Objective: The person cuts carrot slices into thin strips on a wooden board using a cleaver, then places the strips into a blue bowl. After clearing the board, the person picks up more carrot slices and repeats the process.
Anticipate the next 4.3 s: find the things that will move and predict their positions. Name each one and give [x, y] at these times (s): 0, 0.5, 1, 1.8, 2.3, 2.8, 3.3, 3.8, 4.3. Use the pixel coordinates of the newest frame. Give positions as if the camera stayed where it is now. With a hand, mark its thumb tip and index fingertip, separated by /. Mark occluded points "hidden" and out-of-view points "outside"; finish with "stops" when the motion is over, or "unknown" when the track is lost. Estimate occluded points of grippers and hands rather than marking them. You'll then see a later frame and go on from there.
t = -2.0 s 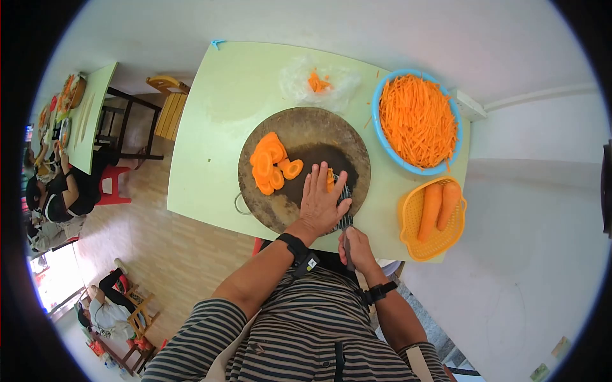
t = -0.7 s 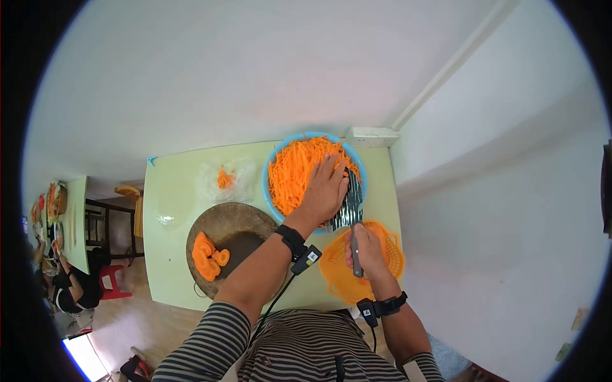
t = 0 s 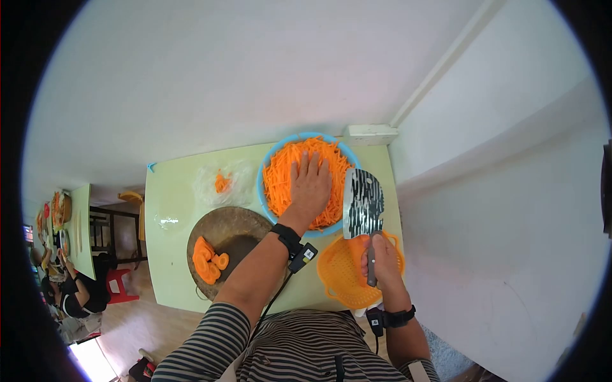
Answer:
cleaver with patterned blade: [365, 214] [375, 231] [373, 239] [365, 248] [325, 260] [277, 280] [280, 285] stops
oval carrot slice: [222, 261] [222, 261] [222, 261] [222, 261] [222, 261] [222, 261] [229, 262] [251, 264] [249, 266]
left hand: [329, 176]/[324, 159] [332, 176]/[326, 155] [298, 157]/[301, 150] [295, 170]/[299, 174] [207, 224]/[213, 226] [223, 276]/[216, 269] [224, 264]/[222, 260] [248, 266]/[244, 258] [247, 276]/[244, 272]
right hand: [376, 235]/[365, 245] [385, 251]/[373, 259] [384, 260]/[371, 267] [374, 270]/[362, 277] [339, 284]/[331, 290] [291, 299]/[299, 303] [294, 305]/[301, 309] [291, 307]/[297, 310] [281, 303]/[289, 302]

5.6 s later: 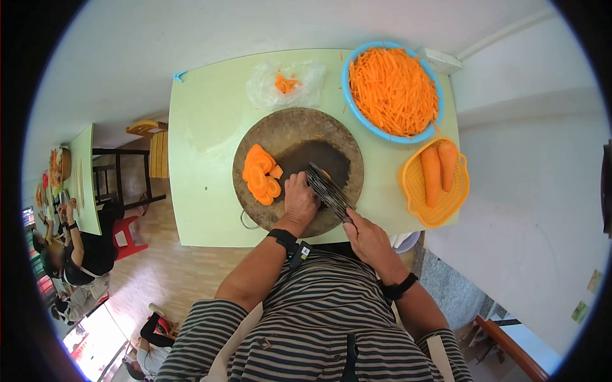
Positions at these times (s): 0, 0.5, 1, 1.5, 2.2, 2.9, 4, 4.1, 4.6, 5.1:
right hand: [347, 225]/[351, 211] [341, 216]/[345, 203] [347, 225]/[351, 213] [346, 220]/[349, 208] [342, 214]/[345, 201] [345, 218]/[348, 206] [349, 226]/[353, 214] [349, 224]/[352, 214] [348, 222]/[350, 211] [342, 211]/[345, 201]

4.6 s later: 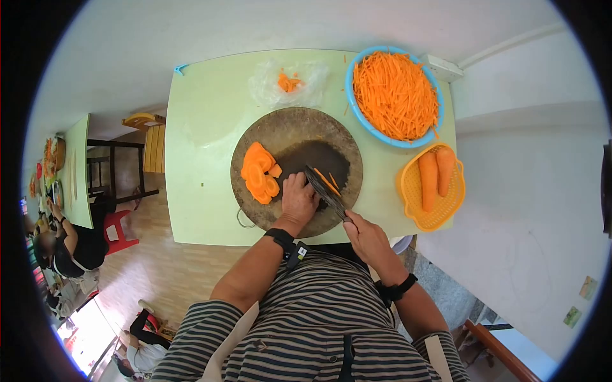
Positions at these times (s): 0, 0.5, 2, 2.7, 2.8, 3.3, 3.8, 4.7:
cleaver with patterned blade: [329, 197] [326, 187] [326, 186] [325, 183] [326, 191] [326, 179] [322, 188] [325, 188]
right hand: [347, 224]/[349, 212] [342, 212]/[344, 202] [343, 213]/[344, 201] [343, 209]/[343, 199] [343, 217]/[345, 207] [341, 202]/[341, 193] [338, 212]/[340, 202] [341, 212]/[342, 202]

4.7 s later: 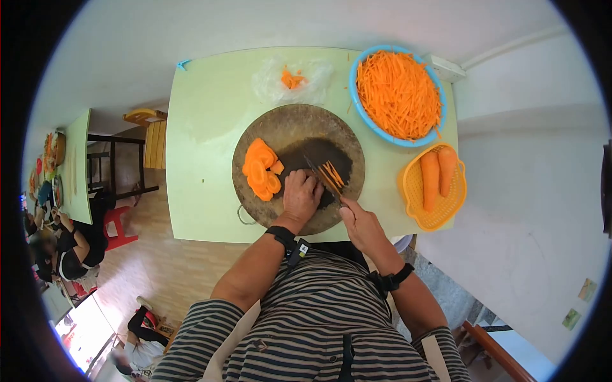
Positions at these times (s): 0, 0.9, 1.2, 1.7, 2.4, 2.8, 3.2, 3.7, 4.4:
cleaver with patterned blade: [327, 185] [328, 190] [323, 184] [328, 184] [323, 175] [323, 185] [322, 177] stops
right hand: [343, 209]/[344, 200] [342, 216]/[343, 207] [338, 208]/[339, 200] [343, 207]/[343, 198] [336, 199]/[336, 191] [337, 212]/[339, 203] [336, 200]/[336, 193] stops

